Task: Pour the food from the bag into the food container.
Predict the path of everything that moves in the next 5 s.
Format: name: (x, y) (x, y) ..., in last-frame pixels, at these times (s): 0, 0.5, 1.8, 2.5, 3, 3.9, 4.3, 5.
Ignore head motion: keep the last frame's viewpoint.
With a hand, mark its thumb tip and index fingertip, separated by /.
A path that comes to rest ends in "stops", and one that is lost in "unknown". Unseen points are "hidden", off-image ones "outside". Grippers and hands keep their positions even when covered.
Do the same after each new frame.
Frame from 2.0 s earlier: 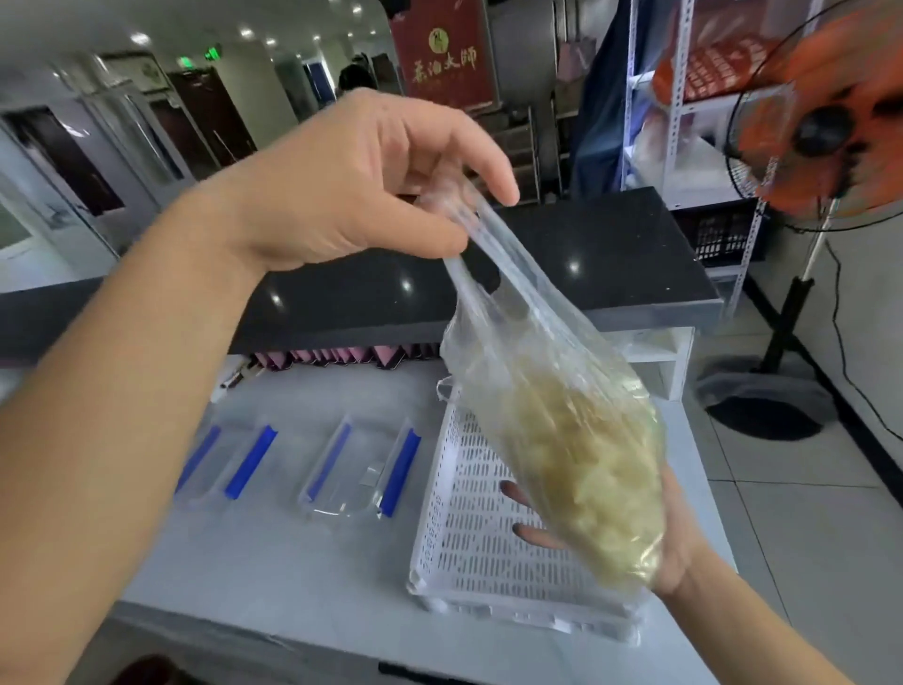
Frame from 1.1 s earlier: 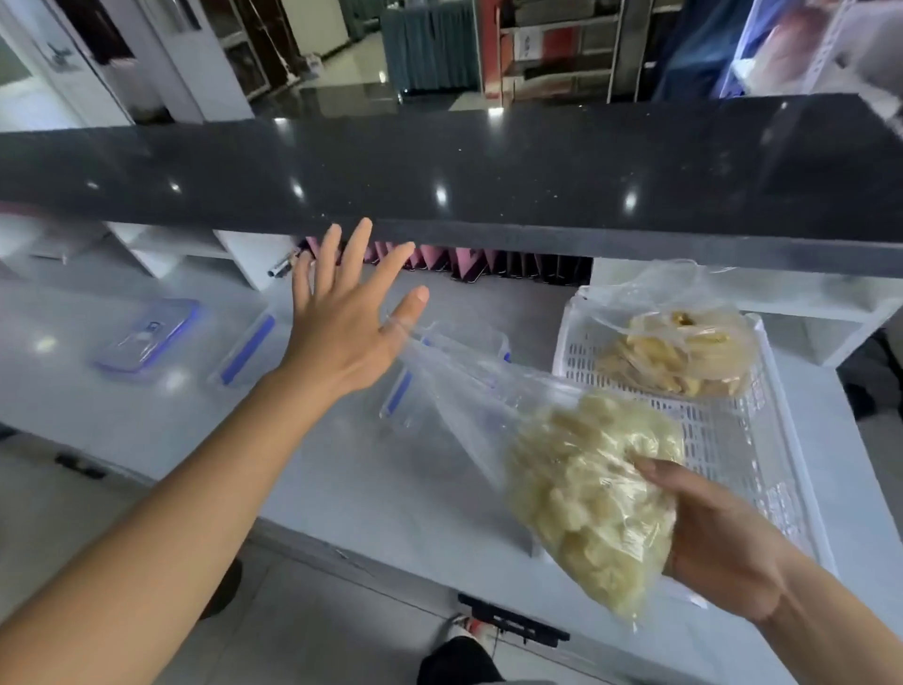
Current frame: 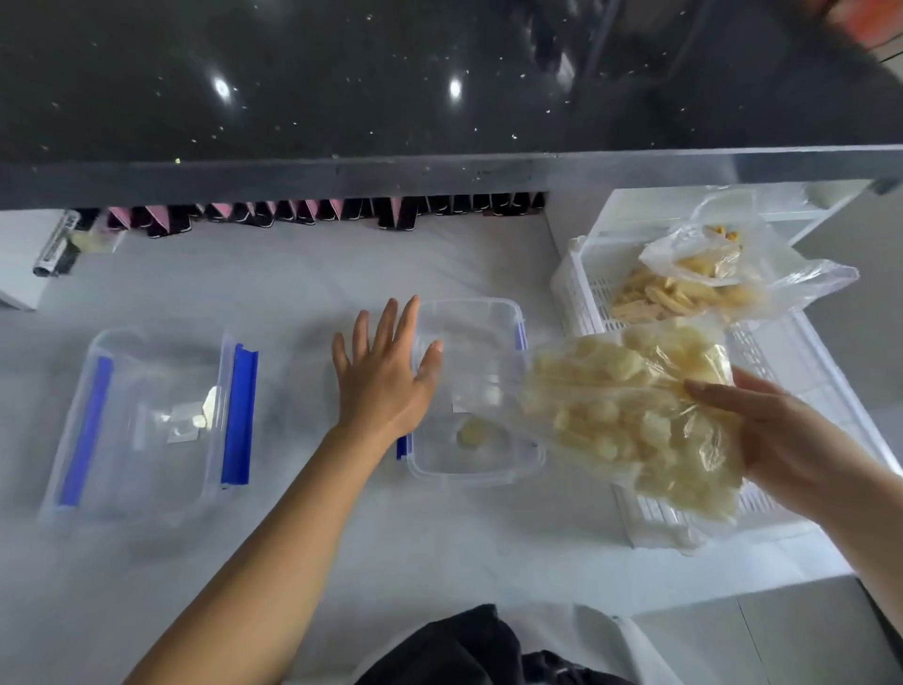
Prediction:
clear plastic bag for pale chunks: (614, 410) (614, 413) (600, 408) (563, 403) (544, 404) (541, 374) (534, 364) (550, 332)
pale food chunks: (642, 412) (636, 416) (601, 420) (489, 460) (464, 478) (479, 502) (492, 521) (492, 521)
left hand: (434, 343)/(412, 298) (423, 362)/(416, 314) (415, 380)/(414, 329) (433, 414)/(421, 334) (536, 309)/(539, 276) (468, 223)/(476, 219) (458, 210)/(466, 209) (479, 159)/(473, 149)
right hand: (690, 396)/(660, 373) (686, 401)/(665, 367) (681, 398)/(671, 358) (621, 360)/(611, 313) (560, 355)/(547, 326) (665, 378)/(659, 373) (677, 351)/(672, 345) (729, 267)/(734, 256)

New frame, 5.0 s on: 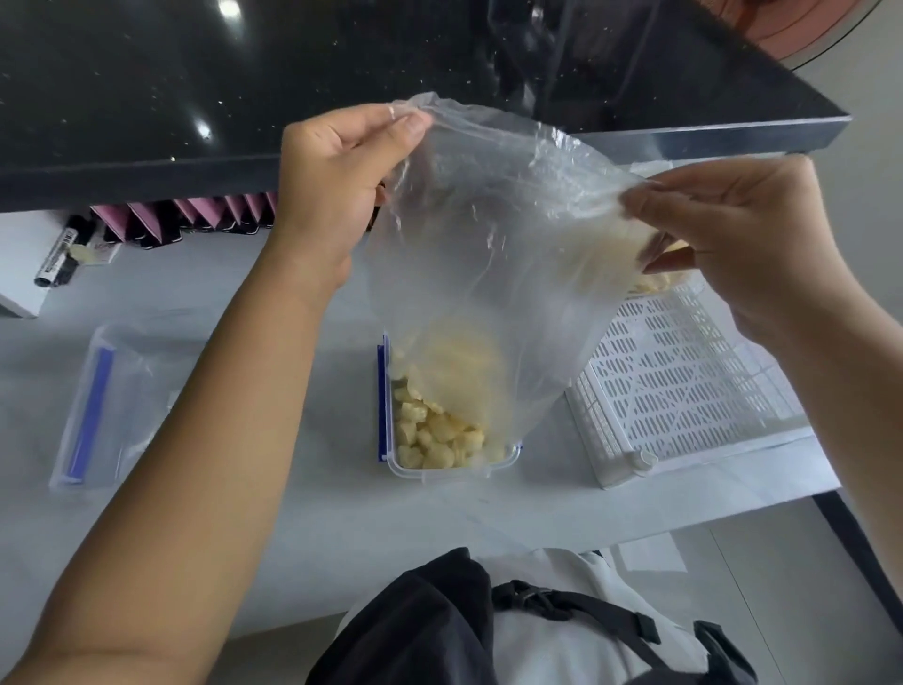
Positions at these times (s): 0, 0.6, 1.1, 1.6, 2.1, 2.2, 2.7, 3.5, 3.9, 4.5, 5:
clear plastic bag for pale chunks: (494, 268) (457, 293) (461, 256) (461, 393) (415, 368) (417, 375) (382, 450) (159, 394) (114, 283) (99, 253) (99, 253)
left hand: (421, 126)/(418, 123) (416, 166)/(420, 165) (411, 230)/(403, 179) (486, 363)/(493, 299) (408, 337)/(395, 307) (408, 342)/(394, 319) (398, 472)/(390, 454) (82, 418)/(78, 365) (48, 320)/(60, 285) (106, 381)/(97, 326) (312, 445)/(316, 360)
right hand: (624, 196)/(626, 186) (599, 232)/(599, 229) (603, 221)/(603, 210) (502, 362)/(457, 333) (464, 403)/(446, 328) (460, 407)/(438, 332) (446, 435)/(390, 422) (136, 452)/(71, 404) (174, 451)/(154, 421) (144, 493)/(186, 439) (374, 453)/(404, 399)

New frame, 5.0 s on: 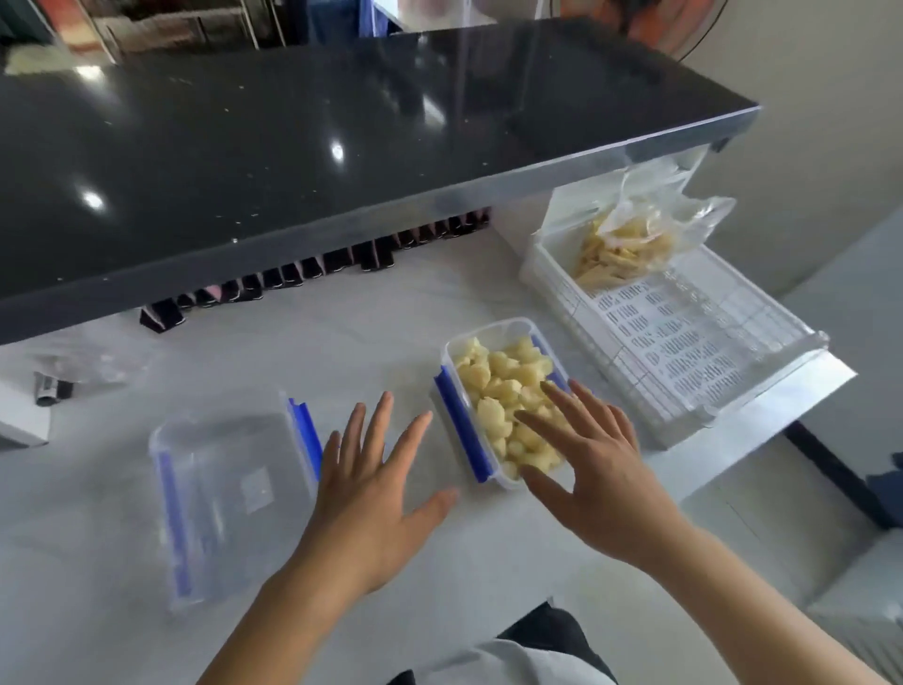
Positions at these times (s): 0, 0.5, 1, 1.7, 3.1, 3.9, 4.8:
clear plastic bag for yellow sticks: (638, 233) (638, 233) (628, 233) (701, 212) (721, 240) (569, 322) (370, 431)
yellow food sticks: (621, 254) (621, 254) (620, 248) (686, 251) (708, 276) (589, 329) (406, 423)
left hand: (452, 480)/(422, 400) (638, 337)/(611, 267) (652, 219)/(627, 198) (726, 73)/(670, 51) outside (424, 180)/(465, 111) (110, 470)/(64, 440)
right hand: (520, 468)/(512, 414) (722, 301)/(720, 259) (678, 238)/(677, 236) (894, 76)/(838, 91) (760, 240)/(717, 270) (624, 283)/(572, 308) (389, 434)/(375, 423)

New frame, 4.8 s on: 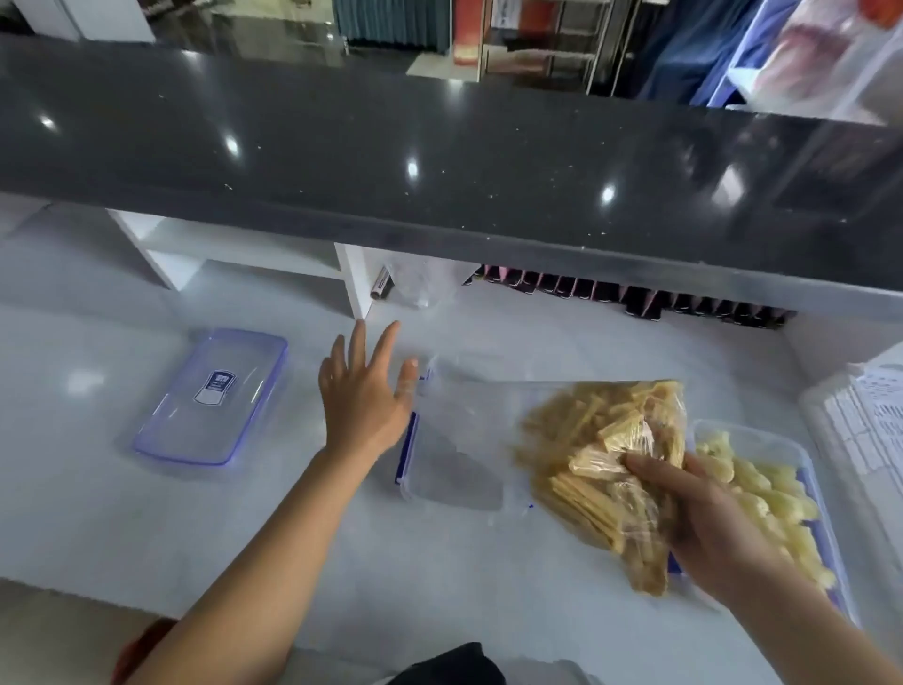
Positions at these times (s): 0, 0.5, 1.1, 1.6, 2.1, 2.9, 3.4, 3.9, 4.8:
clear plastic bag for yellow sticks: (578, 452) (576, 457) (576, 476) (573, 468) (554, 466) (519, 445) (497, 433) (507, 417) (506, 371)
yellow food sticks: (610, 466) (595, 465) (585, 483) (570, 471) (539, 470) (478, 462) (457, 467) (458, 479) (435, 496)
left hand: (408, 362)/(393, 327) (439, 374)/(429, 339) (436, 385)/(435, 359) (434, 384)/(433, 357) (424, 396)/(432, 357) (432, 477)/(428, 402) (497, 350)/(516, 318) (475, 289)/(477, 289) (473, 239)/(476, 239)
right hand: (627, 467)/(610, 449) (625, 470)/(635, 443) (630, 492)/(628, 455) (636, 477)/(641, 451) (621, 464)/(628, 427) (553, 403)/(562, 352) (514, 414)/(519, 381) (597, 450)/(588, 425) (643, 395)/(638, 383)

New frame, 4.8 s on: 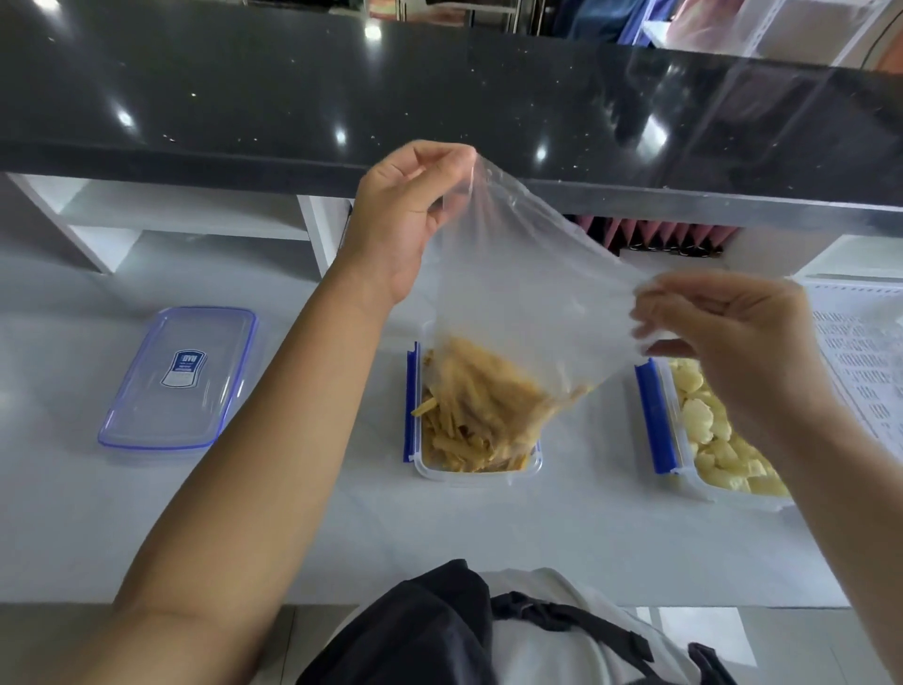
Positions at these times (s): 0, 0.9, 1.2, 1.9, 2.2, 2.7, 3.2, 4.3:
clear plastic bag for yellow sticks: (515, 297) (526, 291) (550, 295) (558, 371) (554, 429) (535, 385) (529, 357) (514, 324)
left hand: (468, 167)/(471, 167) (461, 180)/(464, 165) (506, 352)/(473, 276) (533, 361)/(536, 363) (505, 374)/(520, 374) (535, 316)/(551, 314) (451, 367)/(462, 350) (521, 402)/(515, 377)
right hand: (647, 300)/(644, 288) (662, 266)/(662, 255) (666, 296)/(667, 291) (550, 449)/(547, 365) (579, 439)/(571, 444) (538, 358)/(535, 346) (589, 331)/(582, 339) (579, 284)/(570, 295)

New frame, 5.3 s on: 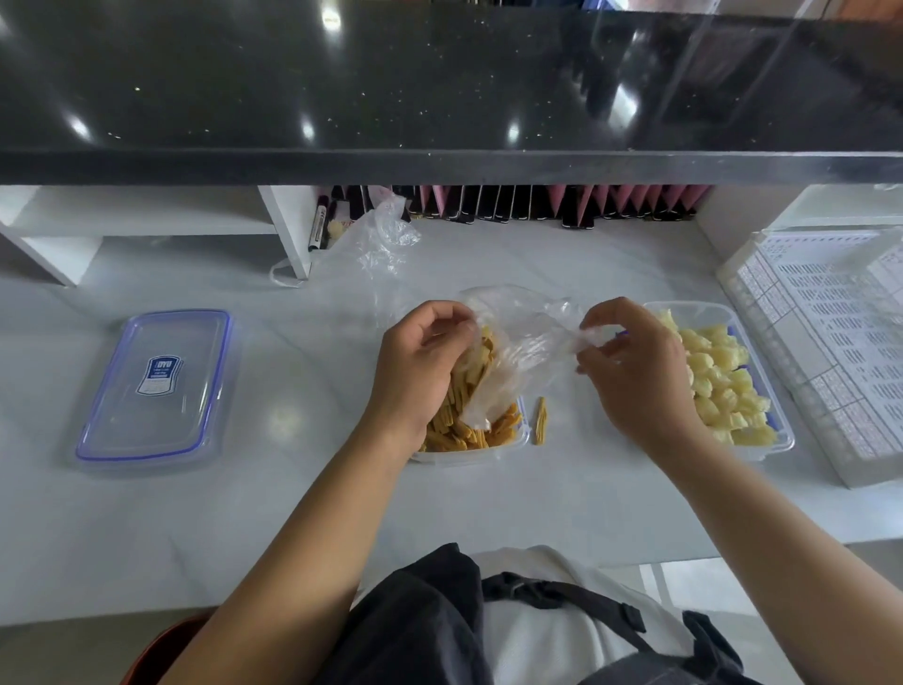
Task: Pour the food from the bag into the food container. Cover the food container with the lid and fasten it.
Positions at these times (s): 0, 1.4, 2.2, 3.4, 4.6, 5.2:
clear plastic bag for yellow sticks: (522, 346) (453, 235) (493, 237) stops
clear lid with blue rim: (157, 384) (157, 384) (157, 384) (161, 377) (583, 452) (589, 435)
left hand: (468, 328)/(474, 322) (455, 259)/(445, 225) (450, 313)/(433, 257) (229, 415)/(141, 361) (528, 451)/(521, 389) (537, 417)/(514, 357)
right hand: (586, 347)/(584, 331) (551, 400)/(540, 379) (549, 463)/(540, 432) (416, 421)/(417, 361) (618, 439)/(595, 376) (548, 521)/(607, 387)

